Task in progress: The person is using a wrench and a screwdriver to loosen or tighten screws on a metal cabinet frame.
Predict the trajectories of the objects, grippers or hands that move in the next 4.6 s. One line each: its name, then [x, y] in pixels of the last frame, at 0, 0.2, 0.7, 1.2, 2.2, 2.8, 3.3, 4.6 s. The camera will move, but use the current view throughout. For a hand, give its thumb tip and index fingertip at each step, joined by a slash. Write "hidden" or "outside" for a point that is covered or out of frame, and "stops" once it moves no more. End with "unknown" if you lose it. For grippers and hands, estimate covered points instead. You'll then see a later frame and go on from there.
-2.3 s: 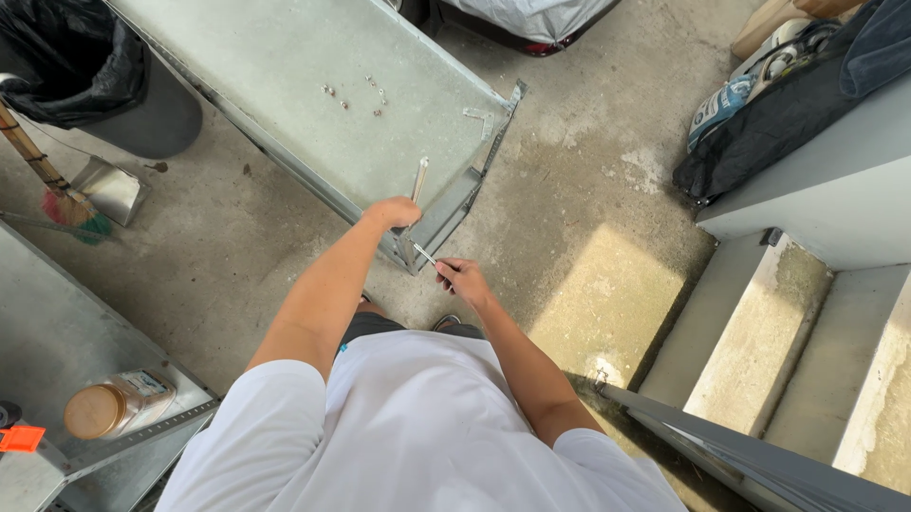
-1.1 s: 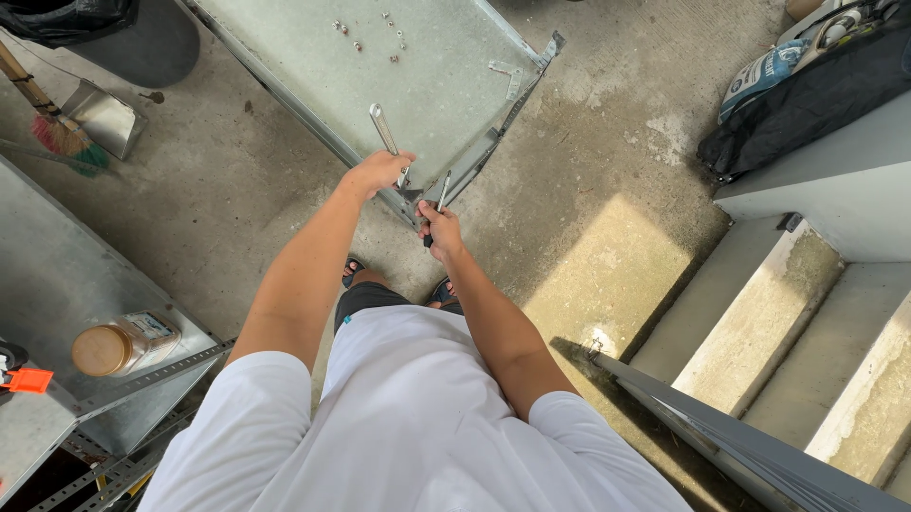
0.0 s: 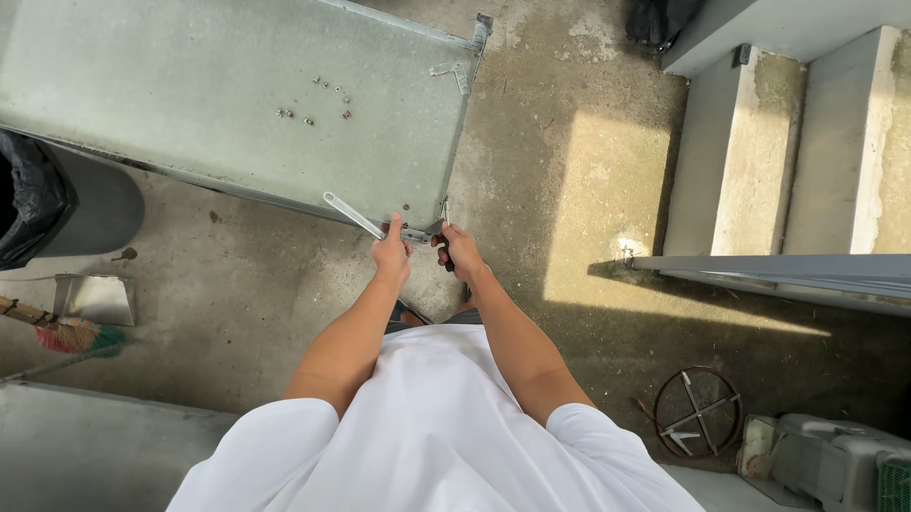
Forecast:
silver adjustable wrench: [364, 223] [363, 218] [371, 206] [372, 214] [414, 179] [428, 183] [439, 181] [448, 154]
black-handled screwdriver: [446, 235] [447, 229] [454, 218] [455, 229] [509, 244] [489, 237] [498, 240] [486, 229]
left hand: [390, 214]/[396, 224] [400, 212]/[397, 223] [404, 214]/[403, 228] [407, 215]/[403, 228] [431, 190]/[439, 194] [435, 197]/[443, 217] [448, 186]/[455, 193] [463, 173]/[465, 184]
right hand: [445, 219]/[438, 232] [445, 218]/[440, 229] [450, 219]/[446, 231] [449, 223]/[444, 234] [508, 254]/[502, 251] [484, 242]/[479, 240] [491, 241]/[485, 241] [479, 219]/[474, 231]

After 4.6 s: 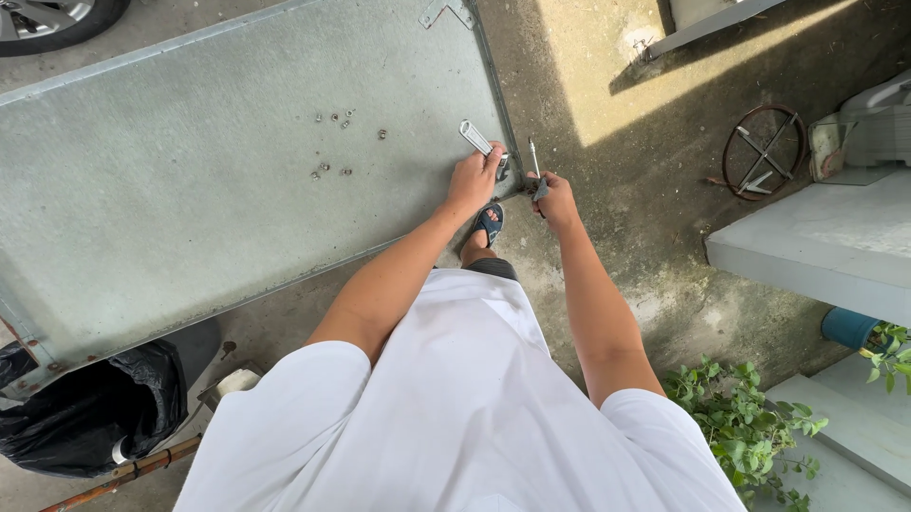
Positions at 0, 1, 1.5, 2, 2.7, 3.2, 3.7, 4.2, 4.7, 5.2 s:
silver adjustable wrench: [481, 144] [459, 150] [375, 200] [387, 200] stops
black-handled screwdriver: [538, 175] [584, 168] [580, 166] [571, 167] [581, 170] [584, 161] [585, 163] [579, 165] [581, 157] [601, 133]
small metal bolt: hidden hidden hidden hidden hidden hidden hidden hidden [521, 173] [520, 127]
left hand: [499, 147]/[500, 152] [507, 148]/[512, 156] [417, 195]/[424, 193] [481, 208]/[473, 205] [561, 166]/[559, 165] [560, 167]/[552, 164] [545, 175]/[538, 175] [539, 179]/[535, 171] [539, 179]/[536, 170] [545, 139]/[544, 130]
right hand: [527, 171]/[527, 183] [593, 177]/[585, 163] [591, 172]/[579, 161] [577, 168]/[582, 177] [588, 157]/[595, 174] [595, 162]/[587, 154] [594, 164]/[585, 159] [587, 158]/[585, 167] [589, 162]/[587, 153] [615, 129]/[611, 129]

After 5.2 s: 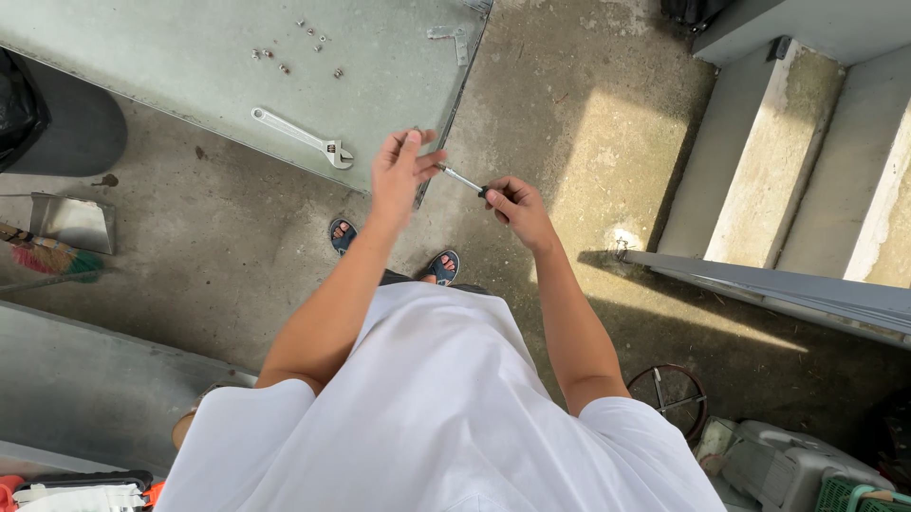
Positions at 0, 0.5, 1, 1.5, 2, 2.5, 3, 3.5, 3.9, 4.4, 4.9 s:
silver adjustable wrench: [302, 137] [302, 137] [302, 137] [302, 137] [302, 137] [302, 137] [302, 137] [302, 137] [305, 144] [325, 134] [416, 158]
black-handled screwdriver: [477, 188] [405, 135] [362, 152] [369, 94] [463, 199] [456, 219] [457, 219] [462, 222] [456, 222] [453, 223] [442, 224]
small metal bolt: [421, 135] [357, 164] [327, 168] [352, 123] stops
left hand: [411, 135]/[422, 134] [355, 174]/[347, 171] [325, 170]/[312, 164] [334, 134]/[322, 112] [396, 229]/[398, 223] [419, 210]/[415, 195] [416, 212]/[414, 195] [340, 152]/[307, 151] [322, 145]/[295, 144] [317, 143]/[317, 135] [404, 164]/[413, 137]
right hand: [489, 192]/[488, 193] [401, 159]/[404, 148] [365, 166]/[366, 157] [363, 119]/[364, 99] [463, 218]/[461, 200] [457, 230]/[457, 217] [458, 231]/[457, 217] [461, 231]/[462, 226] [455, 231]/[461, 223] [448, 227]/[456, 228] [434, 227]/[444, 228]

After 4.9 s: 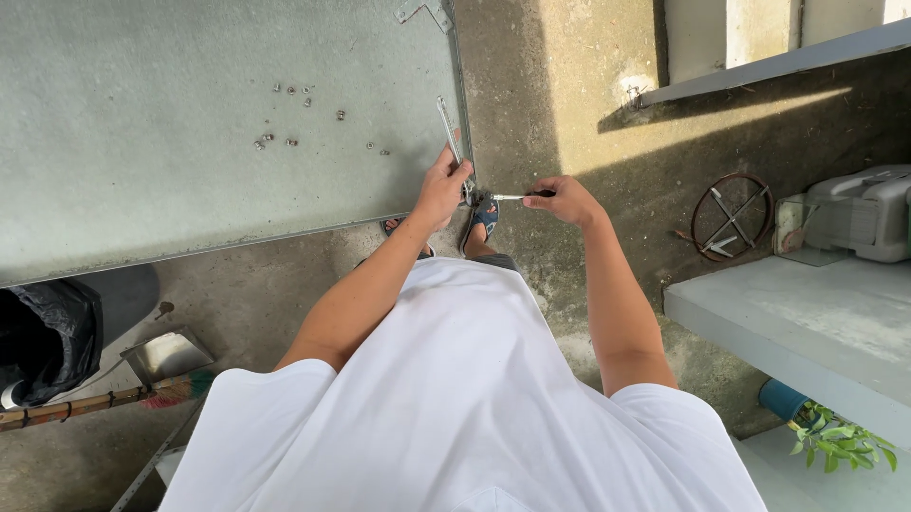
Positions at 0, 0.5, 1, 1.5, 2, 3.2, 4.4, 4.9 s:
silver adjustable wrench: [454, 146] [449, 143] [425, 146] [414, 137] [415, 126] [423, 107] [417, 130] [421, 124]
left hand: [469, 164]/[459, 133] [465, 164]/[454, 131] [467, 169]/[461, 152] [459, 160]/[456, 162] [456, 165]/[457, 174] [460, 149]/[457, 153] stops

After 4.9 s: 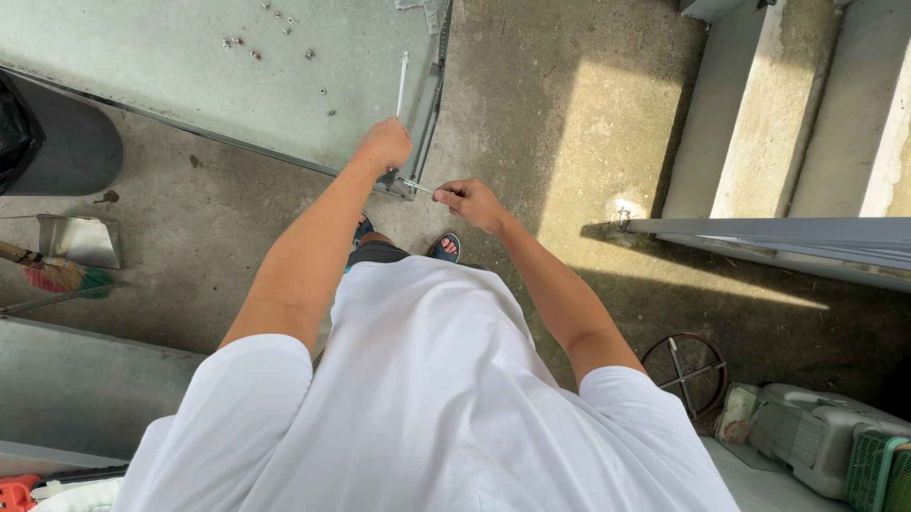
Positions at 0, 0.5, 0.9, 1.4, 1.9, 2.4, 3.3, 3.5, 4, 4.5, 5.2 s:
silver adjustable wrench: [399, 108] [394, 120] [405, 103] [389, 116] [350, 107] [396, 114] [403, 127] [409, 119] [405, 113] [410, 114] [403, 106]
left hand: [399, 144]/[402, 138] [398, 147]/[401, 143] [403, 145]/[402, 146] [397, 149]/[399, 144] [376, 135]/[370, 128] [411, 141]/[410, 133] [402, 158]/[408, 140] [400, 154]/[407, 140] [412, 136]/[414, 143] [413, 128]/[414, 143] [407, 127]/[397, 142]

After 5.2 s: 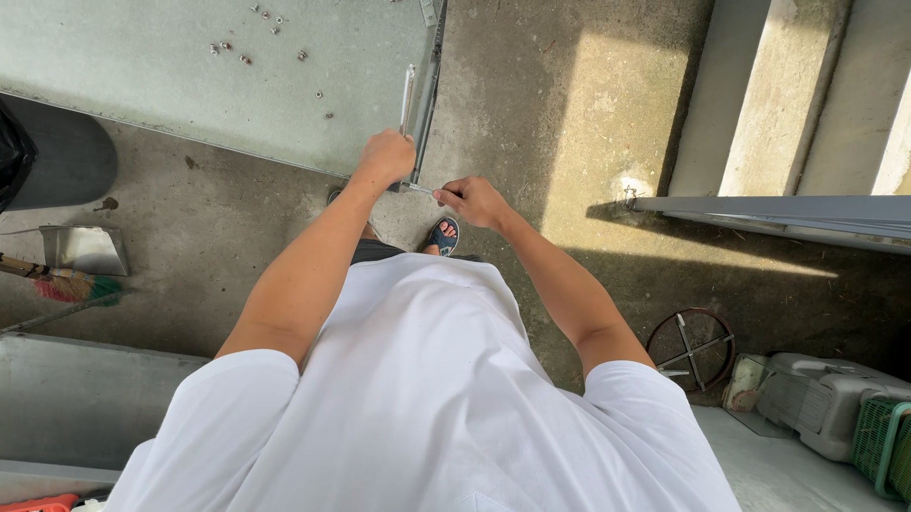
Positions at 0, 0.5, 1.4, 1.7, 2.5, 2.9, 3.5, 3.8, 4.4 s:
silver adjustable wrench: [404, 117] [412, 116] [402, 131] [412, 141] [405, 105] [398, 107] [346, 73] [312, 51] [301, 51]
black-handled screwdriver: [436, 193] [439, 192] [469, 157] [426, 121] [387, 113] [384, 110] [364, 61] [327, 39] [309, 37]
left hand: [409, 138]/[400, 153] [414, 135]/[406, 154] [409, 161]/[412, 169] [409, 182]/[419, 179] [397, 167]/[405, 167] [389, 164]/[401, 161] [310, 115]/[327, 119] [271, 93]/[291, 97] [263, 90]/[295, 92]
right hand: [435, 194]/[444, 205] [434, 196]/[447, 201] [449, 173]/[452, 181] [398, 143]/[411, 130] [396, 132]/[415, 123] [388, 126]/[406, 122] [330, 74]/[341, 77] [289, 47]/[301, 50] [272, 45]/[284, 51]

